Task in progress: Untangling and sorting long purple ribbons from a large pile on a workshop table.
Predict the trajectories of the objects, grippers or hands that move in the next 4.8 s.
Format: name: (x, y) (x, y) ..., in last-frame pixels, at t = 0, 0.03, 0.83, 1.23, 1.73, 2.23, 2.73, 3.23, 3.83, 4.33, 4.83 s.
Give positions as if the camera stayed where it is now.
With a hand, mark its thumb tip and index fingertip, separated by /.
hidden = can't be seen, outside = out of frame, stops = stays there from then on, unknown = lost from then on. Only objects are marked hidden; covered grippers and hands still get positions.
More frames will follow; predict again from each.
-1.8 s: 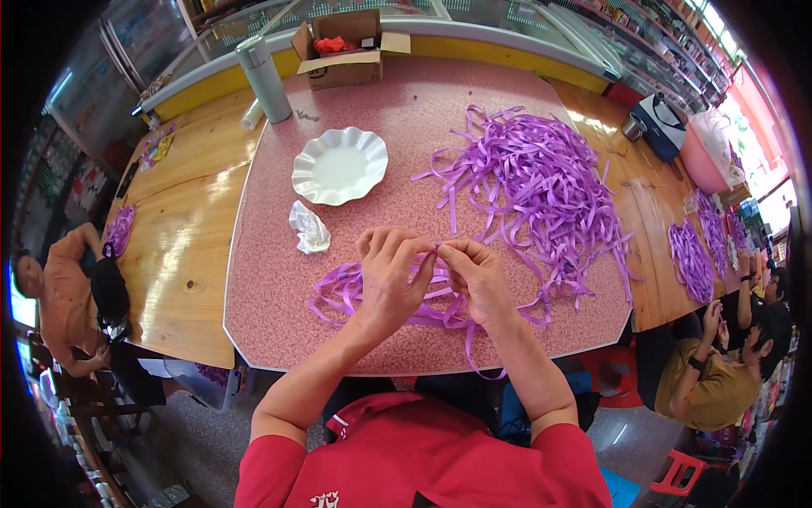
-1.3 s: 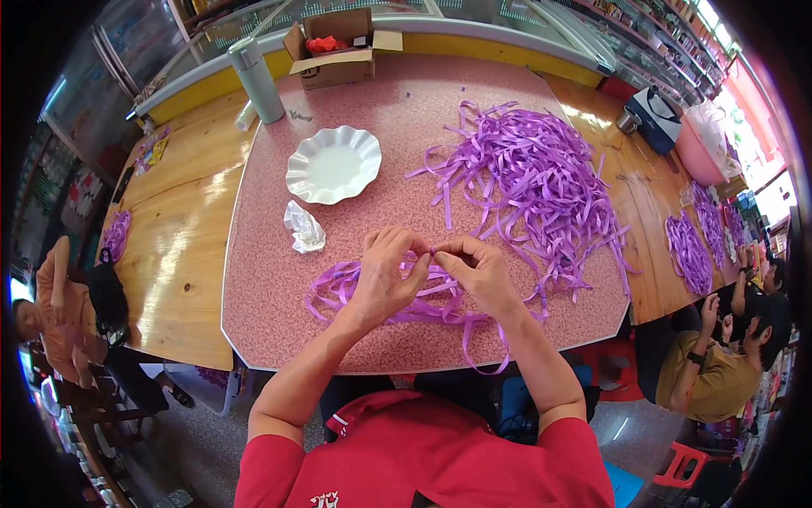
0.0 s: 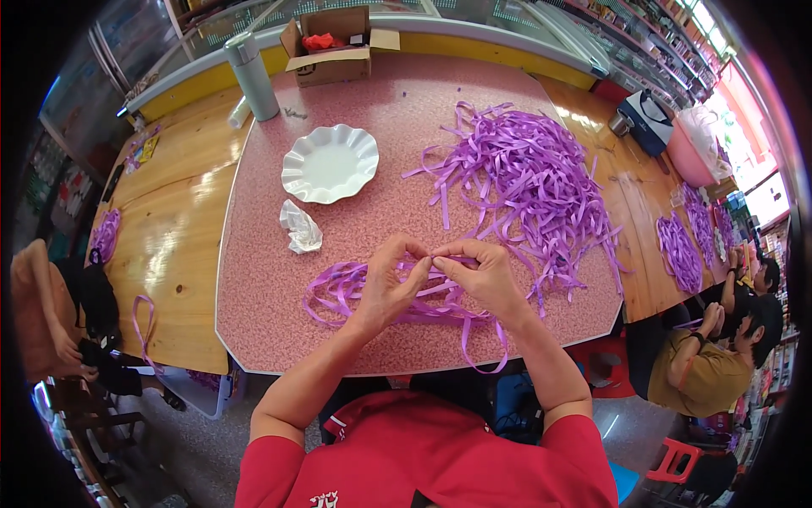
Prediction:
left hand: (428, 264)/(421, 258) (428, 264)/(421, 258) (427, 264)/(427, 252) (423, 262)/(423, 254) (422, 262)/(420, 255) (423, 263)/(419, 255) (430, 267)/(437, 251) (419, 275)/(420, 257) (428, 281)/(423, 272) stops
right hand: (440, 262)/(437, 251) (440, 262)/(437, 251) (441, 258)/(434, 253) (439, 264)/(435, 255) (438, 260)/(435, 249) (437, 261)/(434, 253) (441, 261)/(438, 262) (445, 266)/(444, 265) (445, 280)/(443, 271) stops

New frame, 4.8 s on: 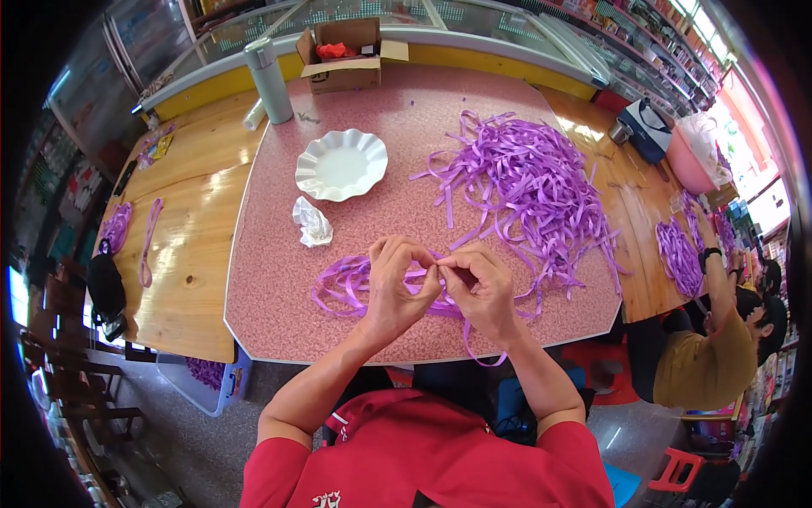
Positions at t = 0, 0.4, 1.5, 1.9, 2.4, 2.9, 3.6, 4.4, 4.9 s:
purple ribbon: (438, 265) (436, 261) (427, 271) (413, 269) (393, 297) (452, 298) (527, 240) (507, 233) (457, 266)
left hand: (434, 268)/(427, 263) (428, 268)/(419, 260) (419, 278)/(415, 270) (411, 272)/(408, 277) (389, 297)/(381, 310) (328, 284)/(315, 301) (526, 255)/(549, 216) (501, 227)/(500, 210) (341, 272)/(337, 266)
right hand: (446, 270)/(446, 261) (446, 264)/(441, 263) (435, 273)/(438, 265) (425, 279)/(429, 272) (409, 301)/(411, 295) (546, 296)/(543, 287) (543, 241)/(531, 242) (519, 221)/(510, 221) (567, 270)/(567, 271)

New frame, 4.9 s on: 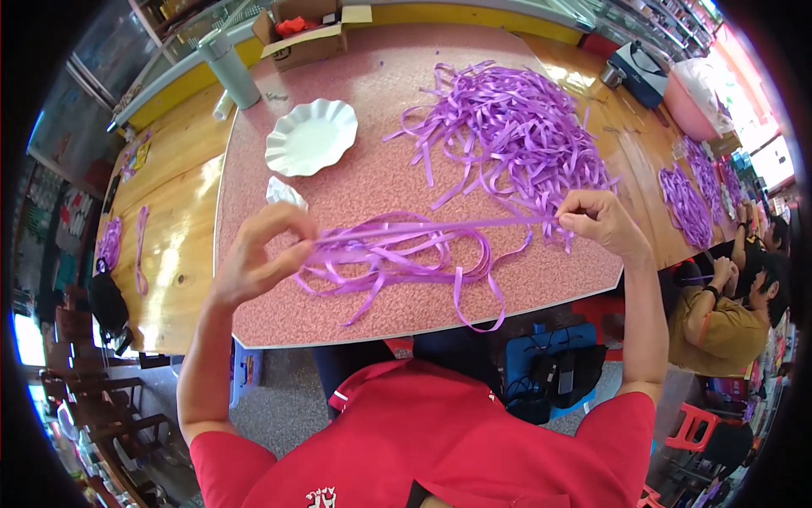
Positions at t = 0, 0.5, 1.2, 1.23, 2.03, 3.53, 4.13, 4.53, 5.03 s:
purple ribbon: (434, 227) (415, 234) (446, 240) (447, 240) (498, 244) (444, 243) (455, 236) (452, 239) (455, 244)
left hand: (308, 250)/(306, 243) (220, 263)/(222, 270) (468, 326)/(484, 301) (503, 331)/(520, 294) (526, 240)/(548, 224) (450, 257)/(456, 244) (442, 240)/(446, 231) (443, 246)/(444, 236) (448, 250)/(449, 238)
right hand: (563, 223)/(563, 224) (598, 218)/(596, 220) (594, 246)/(588, 236) (593, 251)/(587, 239) (580, 268)/(589, 252) (450, 252)/(449, 234) (467, 244)/(463, 227) (466, 250)/(463, 232) (464, 251)/(460, 232)

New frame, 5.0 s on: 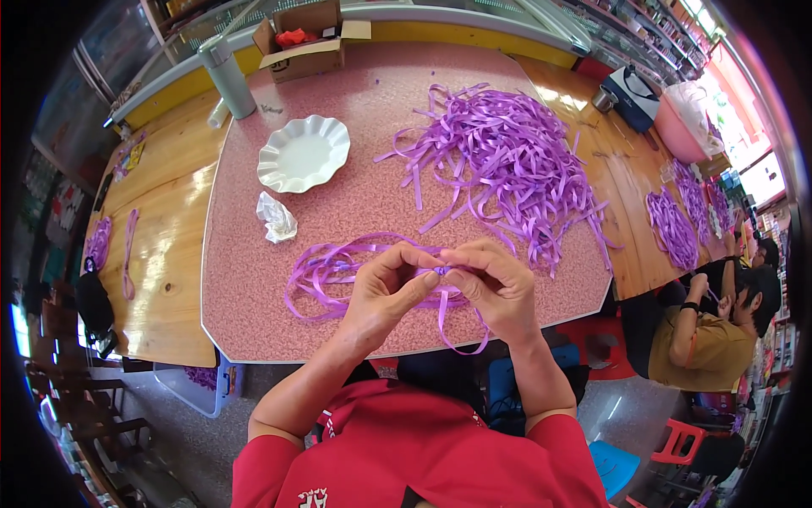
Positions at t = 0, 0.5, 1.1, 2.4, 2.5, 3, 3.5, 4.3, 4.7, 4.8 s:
purple ribbon: (441, 271) (443, 274) (445, 276) (445, 282) (442, 287) (439, 291) (437, 292) (441, 300) (441, 290) (445, 289)
left hand: (434, 276)/(435, 264) (437, 281)/(435, 273) (441, 285)/(436, 280) (445, 289)/(438, 276) (445, 293)/(437, 283) (430, 293)/(445, 292) (421, 288)/(443, 289) (436, 306)/(442, 300) (432, 279)/(450, 295) (433, 278)/(451, 295)
right hand: (449, 277)/(447, 259) (452, 277)/(450, 266) (453, 281)/(451, 270) (456, 282)/(447, 274) (453, 291)/(447, 283) (444, 297)/(448, 287) (443, 302)/(448, 282) (444, 313)/(449, 300) (451, 297)/(451, 281) (458, 295)/(454, 275)

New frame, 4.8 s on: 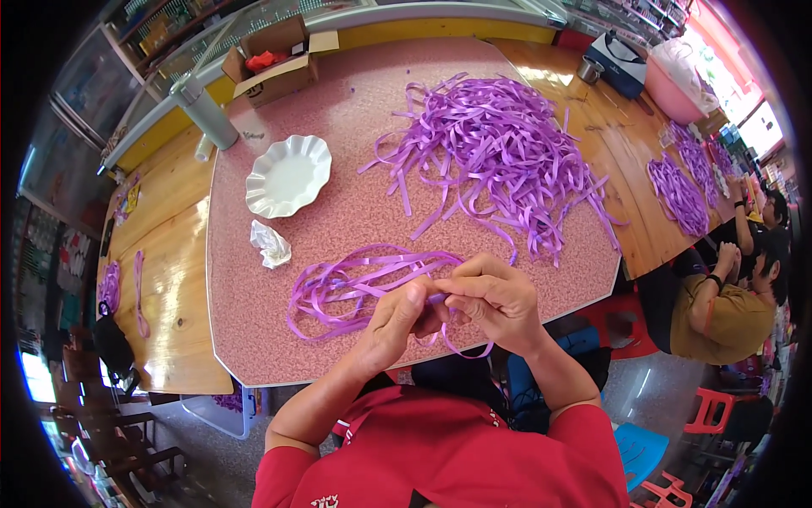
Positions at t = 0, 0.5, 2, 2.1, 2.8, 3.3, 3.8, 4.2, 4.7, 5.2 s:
purple ribbon: (435, 298) (328, 247) hidden hidden hidden hidden hidden hidden hidden hidden
purple ribbon: (490, 345) (483, 303) (484, 296) (478, 283) (417, 274) (427, 280) (435, 277) (425, 277) (424, 274) (426, 292)
left hand: (420, 289)/(444, 302) (274, 272)/(292, 268) (450, 316)/(459, 317) (415, 307)/(424, 311) (411, 281)/(414, 277) (421, 262)/(425, 290) (421, 284)/(421, 288) (417, 285)/(413, 281) (429, 288)/(422, 282) (411, 266)/(428, 276)
right hand: (449, 302)/(441, 283) (524, 242)/(518, 223) (526, 280)/(528, 275) (540, 266)/(542, 262) (424, 288)/(413, 268) (437, 284)/(434, 279) (450, 276)/(442, 265) (434, 281)/(431, 277) (434, 274)/(427, 275) (435, 294)/(431, 289)

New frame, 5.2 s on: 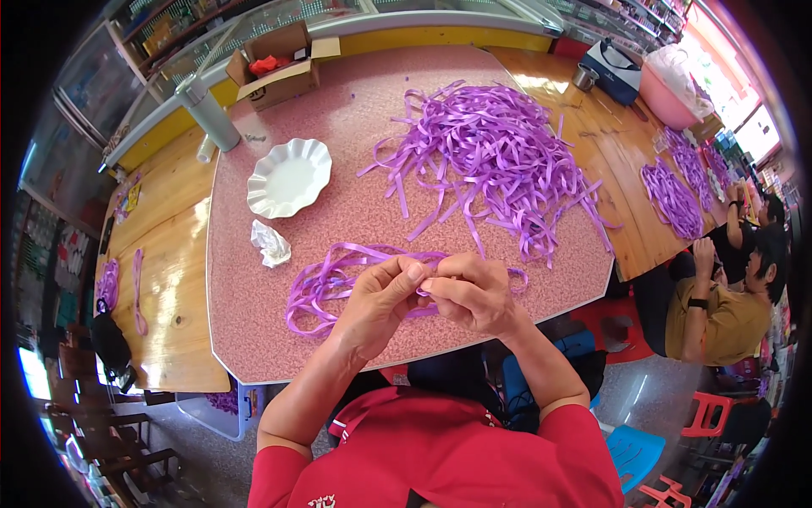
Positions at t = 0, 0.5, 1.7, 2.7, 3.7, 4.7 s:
purple ribbon: (422, 290) (427, 271) (433, 260) (435, 268) (435, 277) (451, 296)
left hand: (409, 264)/(425, 274) (419, 275)/(422, 265) (424, 271)/(423, 261) (433, 282)/(424, 273) (429, 285)/(424, 271) (440, 293)/(439, 296)
right hand: (432, 292)/(428, 286) (432, 270)/(434, 263) (445, 261)/(438, 264) (446, 266)/(437, 267) (447, 282)/(443, 279) (446, 303)/(442, 286)

